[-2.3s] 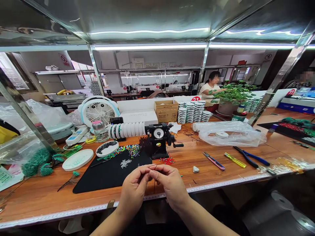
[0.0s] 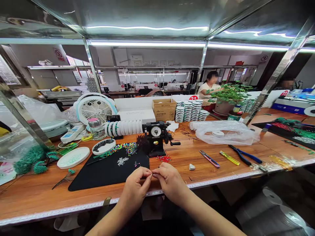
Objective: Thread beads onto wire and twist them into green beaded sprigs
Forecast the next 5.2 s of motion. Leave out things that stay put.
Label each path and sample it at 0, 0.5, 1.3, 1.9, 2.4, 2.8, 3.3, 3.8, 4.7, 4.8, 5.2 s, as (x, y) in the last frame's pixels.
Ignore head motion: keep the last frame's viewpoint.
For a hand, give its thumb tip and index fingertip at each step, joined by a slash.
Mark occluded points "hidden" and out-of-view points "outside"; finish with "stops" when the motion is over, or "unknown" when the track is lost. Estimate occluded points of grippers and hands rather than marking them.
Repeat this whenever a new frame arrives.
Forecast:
thin dark wire with green beads: (152, 174) (152, 176) (153, 193) (161, 183) (150, 186) (145, 182) (142, 179) (136, 167) (139, 168) (141, 169) (136, 177)
left hand: (151, 175)/(152, 179) (149, 180)/(156, 179) (156, 194)/(156, 202) (160, 206)/(160, 214) (148, 188)/(149, 191) (142, 182)/(142, 187) (140, 177)/(137, 185) (138, 178)/(143, 179) (137, 180)/(144, 178) (138, 180)/(145, 178) (134, 171)/(132, 178)
right hand: (157, 174)/(152, 178) (157, 176)/(156, 181) (158, 185)/(152, 190) (154, 211)/(145, 205) (142, 224)/(137, 224) (153, 188)/(152, 191) (149, 180)/(148, 184) (141, 164)/(139, 167) (140, 163)/(138, 167) (140, 163)/(139, 167) (138, 179)/(138, 186)

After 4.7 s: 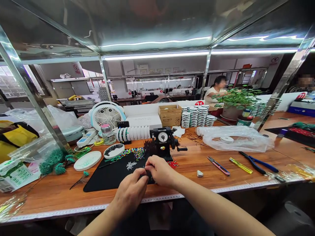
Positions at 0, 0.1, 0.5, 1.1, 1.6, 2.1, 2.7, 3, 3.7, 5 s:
thin dark wire with green beads: (147, 172) (149, 173) (145, 180) (143, 171) (142, 172) (141, 178) (142, 171) (141, 178) (145, 173) (154, 176)
left hand: (146, 183)/(153, 181) (147, 183)/(153, 182) (143, 174)/(141, 181) (143, 175)/(145, 179) (140, 179)/(145, 178) (139, 172)/(140, 176) (140, 177)/(144, 178) (140, 172)/(139, 178) (141, 180)/(147, 176) (152, 172)/(155, 172)
right hand: (149, 167)/(147, 170) (149, 167)/(147, 171) (146, 183)/(146, 190) (145, 166)/(145, 167) (145, 170)/(141, 173) (141, 182)/(144, 185) (144, 165)/(142, 169) (142, 181)/(142, 186) (144, 167)/(142, 170) (155, 163)/(156, 167)

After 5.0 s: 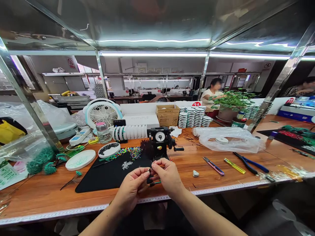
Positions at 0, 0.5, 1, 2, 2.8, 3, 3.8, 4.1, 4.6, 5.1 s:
thin dark wire with green beads: (151, 176) (152, 176) (149, 182) (147, 177) (148, 179) (148, 178) (150, 182) (151, 181) (151, 183) (150, 180)
left hand: (149, 172)/(152, 172) (149, 173)/(151, 177) (149, 180)/(150, 183) (145, 175)/(143, 180) (146, 175)/(146, 178) (147, 175)/(145, 181) (151, 179)/(151, 181) (151, 179)/(152, 184) (153, 181)/(152, 188) (148, 176)/(147, 179)
right hand: (152, 163)/(153, 167) (155, 164)/(154, 167) (150, 176)/(152, 179) (149, 169)/(149, 171) (149, 177)/(153, 176) (149, 178)/(153, 177) (151, 180)/(154, 182) (153, 183)/(152, 177) (152, 177)/(154, 178) (146, 170)/(149, 172)

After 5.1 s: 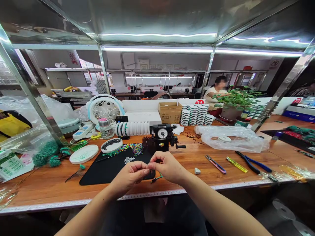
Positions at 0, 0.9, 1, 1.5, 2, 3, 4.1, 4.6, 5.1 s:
thin dark wire with green beads: (152, 176) (137, 189) (137, 189) (139, 187) (138, 187) (139, 190) (140, 192) (141, 198) (140, 206)
left hand: (150, 171)/(149, 175) (141, 190)/(136, 195) (141, 190)/(136, 195) (140, 195)/(136, 200) (142, 194)/(136, 198) (142, 191)/(135, 195) (143, 197)/(135, 199) (146, 202)/(135, 212) (141, 214)/(137, 220)
right hand: (149, 166)/(152, 168) (134, 189)/(141, 188) (133, 191)/(142, 188) (144, 180)/(132, 182) (142, 182)/(140, 185) (138, 192)/(143, 191) (141, 197)/(147, 192) (143, 205)/(148, 200) (141, 204)/(142, 201)

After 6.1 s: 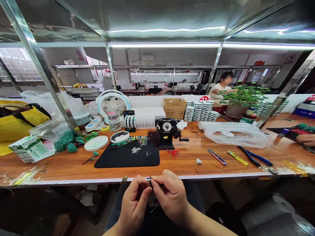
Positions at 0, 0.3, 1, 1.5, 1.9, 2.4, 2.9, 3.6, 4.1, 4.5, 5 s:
thin dark wire with green beads: (150, 184) (149, 182) (154, 189) (156, 194) (153, 195) (152, 195) (154, 195) (155, 194) stops
left hand: (150, 186)/(149, 187) (148, 180)/(151, 188) (152, 186)/(152, 196) (156, 185)/(153, 197) (153, 185)/(151, 197) (151, 188)/(149, 200) (153, 189)/(151, 202) (155, 187)/(153, 199) (156, 189)/(154, 200) (155, 188)/(154, 201) (155, 191)/(155, 203)
right hand: (155, 181)/(151, 184) (154, 184)/(150, 184) (155, 185)/(152, 191) (161, 192)/(156, 194) (158, 193)/(153, 194) (156, 194)/(155, 203) (157, 192)/(155, 199) (161, 194)/(157, 196) stops

